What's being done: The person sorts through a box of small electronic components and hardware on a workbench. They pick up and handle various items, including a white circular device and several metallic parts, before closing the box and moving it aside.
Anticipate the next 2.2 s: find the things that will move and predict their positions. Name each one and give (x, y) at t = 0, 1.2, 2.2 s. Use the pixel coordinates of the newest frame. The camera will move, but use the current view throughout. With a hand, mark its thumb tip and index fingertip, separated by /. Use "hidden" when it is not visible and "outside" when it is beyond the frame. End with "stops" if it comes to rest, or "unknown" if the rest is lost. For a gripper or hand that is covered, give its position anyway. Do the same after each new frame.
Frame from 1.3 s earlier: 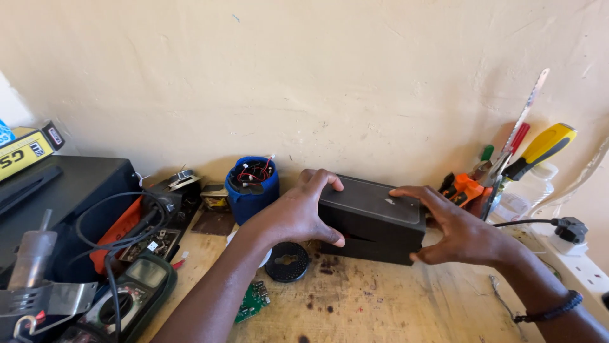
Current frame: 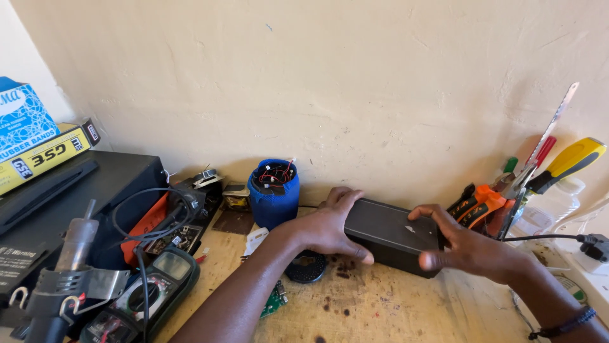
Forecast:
black rectangular box: (392, 235) (407, 229) hidden
left hand: (370, 263)/(363, 190) (368, 258)/(375, 189) (360, 174)/(380, 192)
right hand: (421, 258)/(408, 223) (425, 232)/(423, 208) unknown

